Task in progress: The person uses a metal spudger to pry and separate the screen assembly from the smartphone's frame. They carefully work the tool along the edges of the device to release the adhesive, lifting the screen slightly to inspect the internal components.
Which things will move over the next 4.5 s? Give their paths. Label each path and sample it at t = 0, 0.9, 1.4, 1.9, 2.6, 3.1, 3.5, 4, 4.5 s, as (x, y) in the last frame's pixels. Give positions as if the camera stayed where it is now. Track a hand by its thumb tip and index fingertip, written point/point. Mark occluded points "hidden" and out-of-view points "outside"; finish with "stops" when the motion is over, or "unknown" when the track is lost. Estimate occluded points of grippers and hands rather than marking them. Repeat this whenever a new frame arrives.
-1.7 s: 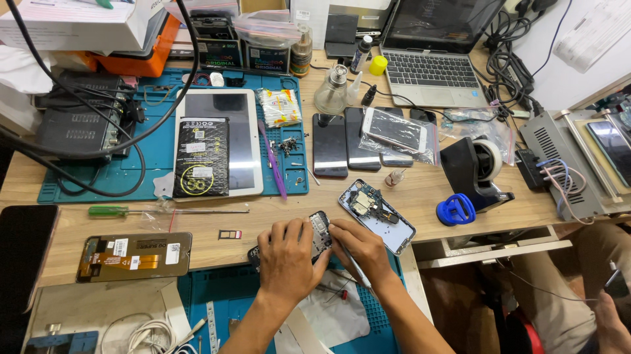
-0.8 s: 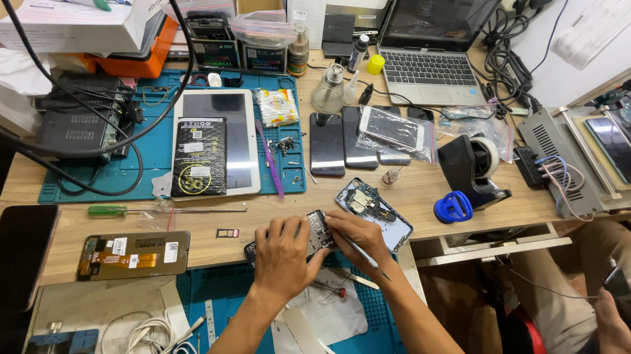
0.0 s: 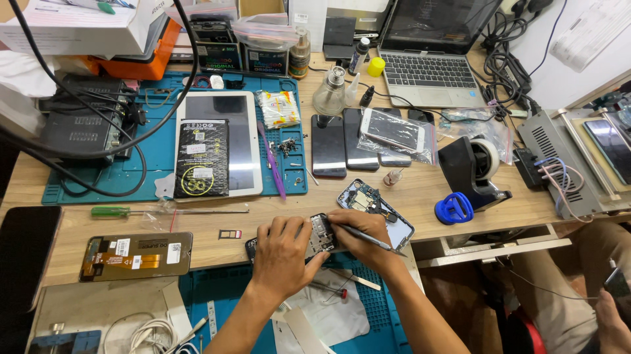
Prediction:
metal spudger: (367, 237) (360, 248) (360, 252) (359, 253) (361, 253) stops

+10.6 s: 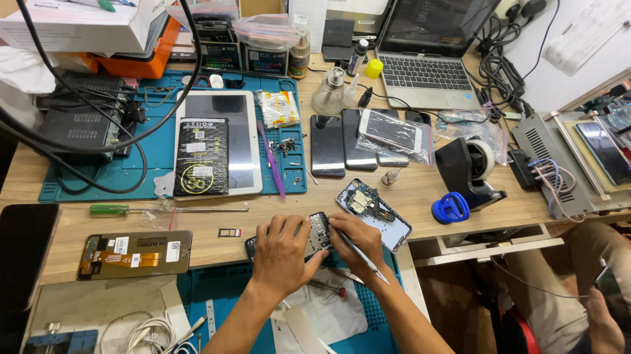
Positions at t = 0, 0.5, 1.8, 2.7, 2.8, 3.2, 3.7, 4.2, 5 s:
metal spudger: (360, 253) (358, 252) (368, 220) (365, 222) (364, 221) (362, 227) (362, 241) (361, 244) (363, 247)

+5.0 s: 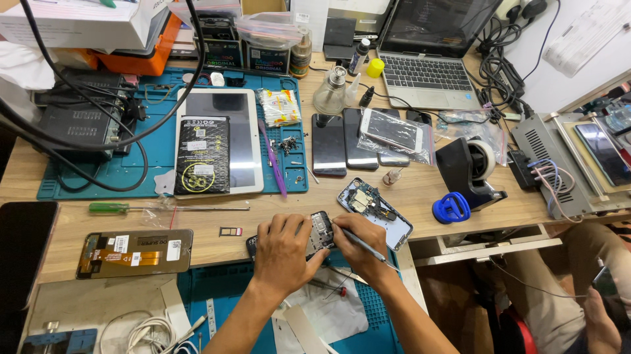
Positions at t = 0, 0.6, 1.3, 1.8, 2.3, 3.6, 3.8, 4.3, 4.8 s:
black phone frame with metal plate: (292, 238) (293, 238) (292, 238) (296, 240) (299, 241) (304, 249) (304, 258) (269, 239) (250, 232)
metal spudger: (365, 246) (362, 240) (365, 230) (392, 237) (405, 248) (376, 256) (382, 250) (359, 255) (363, 276)
left hand: (327, 252)/(310, 221) (327, 252)/(310, 221) (326, 255)/(312, 223) (325, 243)/(310, 211) (321, 263)/(319, 264) (308, 278)/(309, 224) (305, 286)/(314, 233) (223, 244)/(258, 205) (198, 231)/(237, 194)
right hand: (334, 226)/(334, 225) (331, 221)/(331, 218) (330, 223)/(327, 217) (351, 230)/(347, 223) (366, 242)/(360, 241) (343, 240)/(347, 218) (340, 233)/(341, 219) (323, 232)/(326, 220) (332, 257)/(332, 240)

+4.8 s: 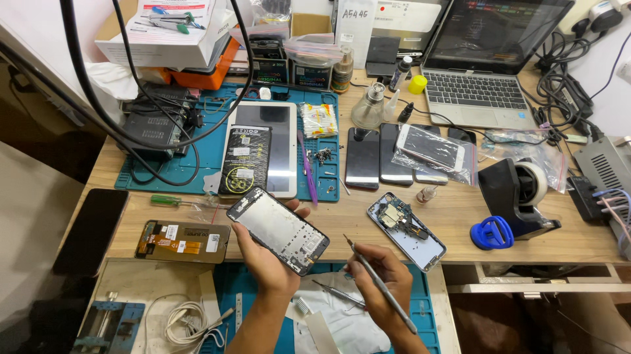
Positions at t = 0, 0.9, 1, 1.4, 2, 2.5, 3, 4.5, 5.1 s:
black phone frame with metal plate: (278, 231) (273, 241) (271, 241) (271, 241) (275, 240) (275, 242) (298, 252) (325, 266) (323, 261)
metal spudger: (383, 287) (379, 287) (378, 287) (377, 283) (371, 280) (370, 287) (358, 275) (375, 261) (388, 259)
left hand: (233, 225)/(270, 196) (229, 237)/(269, 208) (229, 238)/(271, 210) (229, 242)/(275, 212) (234, 241)/(276, 213) (232, 241)/(274, 209) (264, 244)/(315, 223) (298, 253)/(326, 230) (298, 257)/(319, 244)
right hand: (353, 264)/(355, 248) (334, 259)/(334, 254) (334, 258)/(333, 254) (336, 255)/(332, 251) (329, 254)/(328, 246) (329, 258)/(326, 252) (322, 246)/(321, 240) (333, 232)/(336, 223) (344, 233)/(340, 234)

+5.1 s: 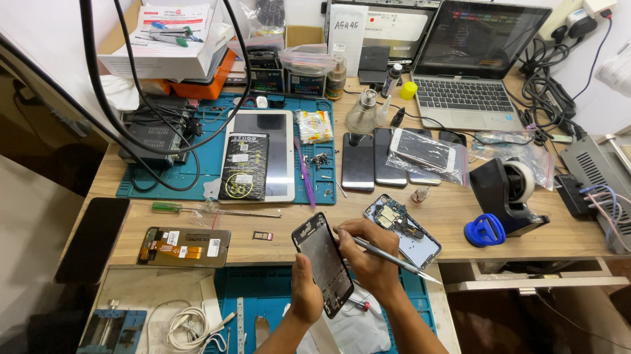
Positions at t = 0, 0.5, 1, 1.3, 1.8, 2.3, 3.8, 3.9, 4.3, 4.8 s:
black phone frame with metal plate: (323, 264) (310, 257) (289, 249) (281, 247) (278, 252) (296, 254) (281, 255) stops
metal spudger: (386, 256) (379, 268) (377, 280) (377, 280) (384, 276) (401, 265) (368, 277) (367, 276) (365, 280) (366, 282)
left hand: (299, 260)/(319, 247) (287, 254)/(309, 231) (259, 253)/(299, 224) (249, 253)/(287, 219) (253, 277)/(263, 230) (325, 249)/(314, 225) (321, 245)/(299, 220) stops
right hand: (343, 232)/(339, 234) (339, 247)/(332, 249) (336, 259)/(333, 262) (334, 260)/(329, 262) (340, 252)/(337, 257) (358, 236)/(355, 238) (334, 245)/(334, 238) stops

